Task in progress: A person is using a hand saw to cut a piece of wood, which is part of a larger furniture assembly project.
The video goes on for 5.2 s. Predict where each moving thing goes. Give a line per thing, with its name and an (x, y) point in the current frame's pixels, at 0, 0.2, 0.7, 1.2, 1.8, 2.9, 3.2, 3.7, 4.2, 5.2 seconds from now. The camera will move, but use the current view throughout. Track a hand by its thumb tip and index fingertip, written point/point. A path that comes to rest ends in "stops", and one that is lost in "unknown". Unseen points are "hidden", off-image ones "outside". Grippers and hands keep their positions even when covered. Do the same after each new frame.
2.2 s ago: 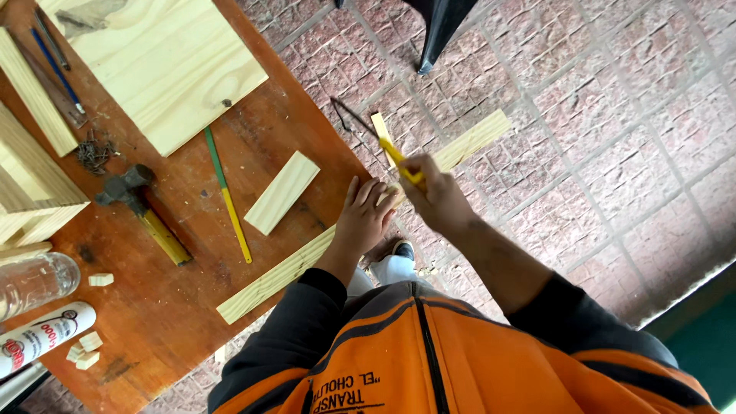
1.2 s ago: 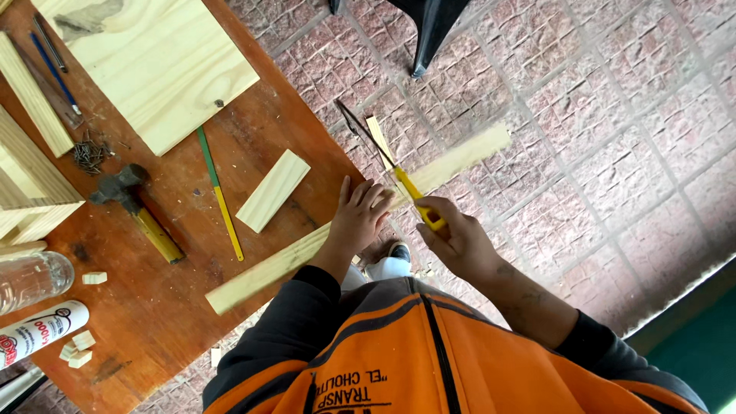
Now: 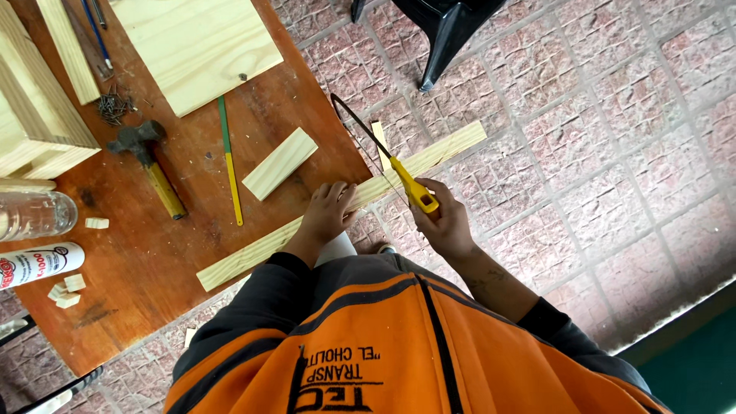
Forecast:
hacksaw with yellow handle: (388, 156) (388, 159) (393, 154) (389, 157) (391, 164) (400, 194) (399, 178) (407, 202) (393, 192) (374, 140)
left hand: (355, 211)/(355, 187) (358, 210)/(358, 188) (364, 207)/(360, 186) (365, 205)/(372, 180) (377, 203)/(376, 192) (381, 197)/(373, 171) (380, 200)/(375, 175) (386, 193)/(377, 173) (382, 196)/(376, 174) (381, 198)/(376, 174)
right hand: (418, 208)/(419, 183) (412, 220)/(413, 212) (414, 212)/(418, 217) (411, 218)/(416, 229) (421, 240)/(428, 248) (434, 261)/(438, 265) (427, 247)/(429, 252) (440, 265)/(440, 265) (424, 261)/(428, 253) (406, 214)/(406, 211)

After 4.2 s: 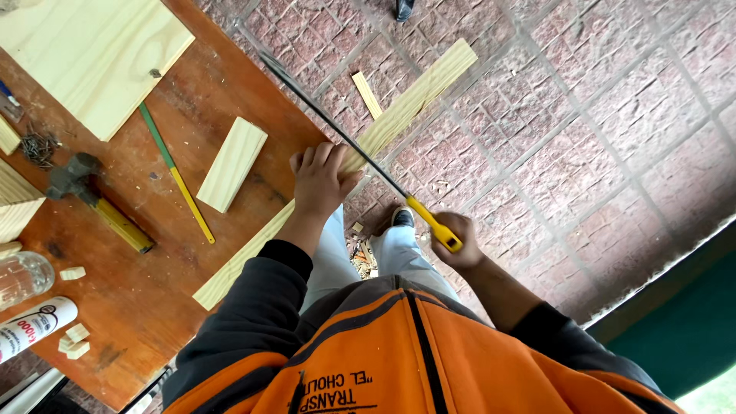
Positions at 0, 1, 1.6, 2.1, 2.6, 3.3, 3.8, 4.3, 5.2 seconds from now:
hacksaw with yellow handle: (370, 163) (326, 110) (360, 131) (410, 185) (374, 158) (298, 86) (324, 125) (367, 160) (306, 83)
right hand: (424, 236)/(426, 225) (387, 191)/(387, 186) (416, 211)/(417, 211) (467, 258)/(467, 253) (437, 227)/(430, 195) (321, 123)/(322, 107) (367, 180)/(366, 154) (441, 235)/(429, 196) (343, 134)/(329, 112)

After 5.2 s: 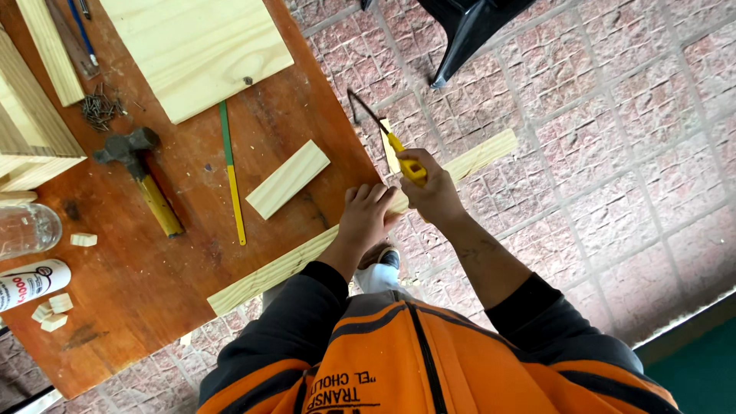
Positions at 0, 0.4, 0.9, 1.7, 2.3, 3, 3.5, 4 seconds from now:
hacksaw with yellow handle: (388, 133) (412, 171) (470, 257) (387, 145) (436, 230) (453, 241) (435, 257) (404, 190)
right hand: (405, 184)/(398, 162) (443, 231)/(434, 207) (517, 339)/(508, 311) (412, 207)/(404, 186) (472, 302)/(464, 275) (500, 315)/(497, 292) (477, 324)/(480, 297) (434, 267)/(438, 237)

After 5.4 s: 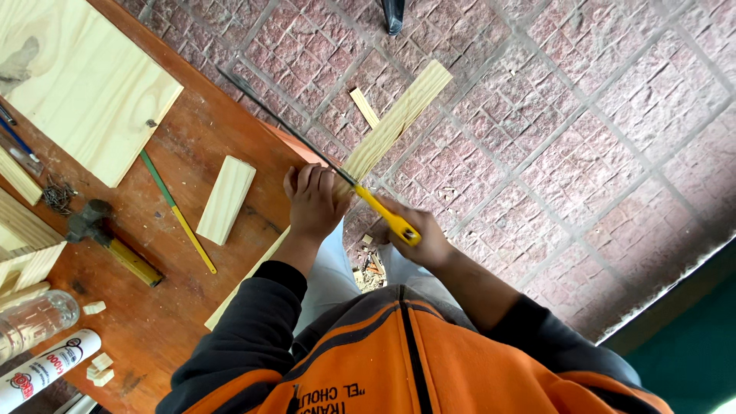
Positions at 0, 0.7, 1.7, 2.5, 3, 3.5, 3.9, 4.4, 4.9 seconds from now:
hacksaw with yellow handle: (325, 161) (328, 149) (315, 149) (304, 153) (311, 154) (388, 212) (331, 155) (337, 176) (376, 201)
left hand: (348, 195)/(332, 177) (353, 197)/(335, 180) (332, 217)/(318, 192) (345, 204)/(320, 190) (342, 200)/(323, 182) stops
right hand: (393, 238)/(379, 203) (386, 221)/(376, 189) (378, 212)/(379, 210) (365, 221)/(370, 227) (374, 234)/(383, 243) (443, 295)/(450, 299) (394, 235)/(401, 243) (397, 261)/(408, 267) (436, 281)/(444, 288)

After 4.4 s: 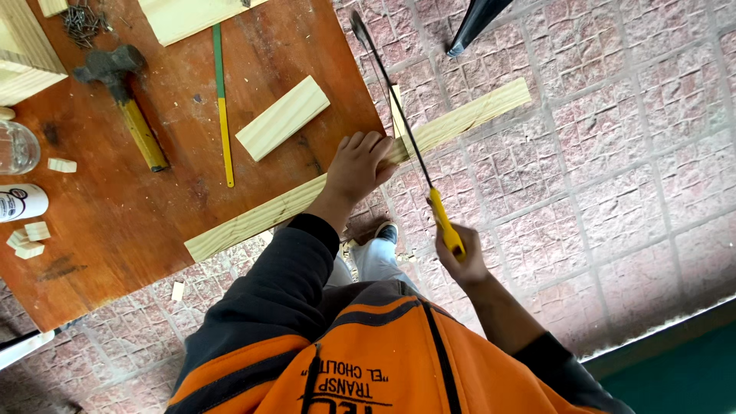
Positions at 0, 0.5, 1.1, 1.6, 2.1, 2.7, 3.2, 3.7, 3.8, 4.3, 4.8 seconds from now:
hacksaw with yellow handle: (412, 144) (431, 184) (419, 122) (434, 149) (412, 100) (412, 110) (412, 118) (417, 133) (405, 101) (417, 129) (432, 179)
right hand: (433, 246)/(439, 255) (462, 277)/(462, 288) (446, 223)/(449, 237) (462, 250)/(464, 264) (436, 203)/(438, 218) (430, 207)/(432, 223) (432, 216)/(434, 232) (436, 230)/(439, 246) (429, 201)/(429, 216) (440, 223)/(446, 239) (468, 275)/(467, 284)

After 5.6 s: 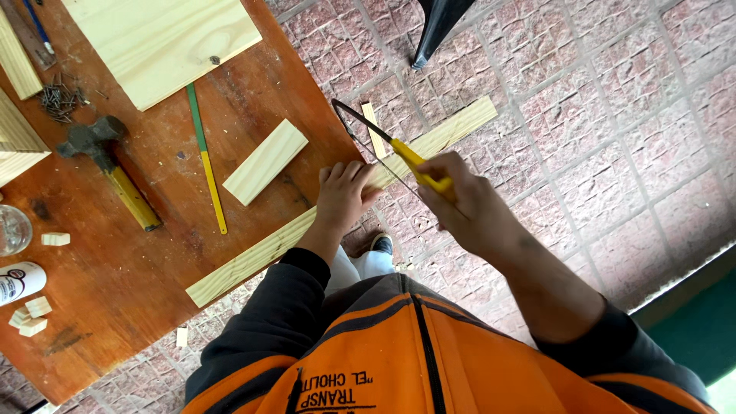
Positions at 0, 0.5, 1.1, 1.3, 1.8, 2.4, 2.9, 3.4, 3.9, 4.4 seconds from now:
hacksaw with yellow handle: (391, 144) (362, 114) (366, 116) (373, 121) (388, 141) (426, 184) (417, 159) (396, 135) (375, 122) (379, 129)
right hand: (418, 191)/(417, 174) (375, 146)/(374, 132) (387, 155)/(386, 141) (385, 133)/(386, 123) (412, 182)/(408, 166) (467, 253)/(461, 225) (456, 208)/(451, 184) (418, 170)/(418, 153) (367, 127)/(371, 122) (401, 193)/(408, 170)

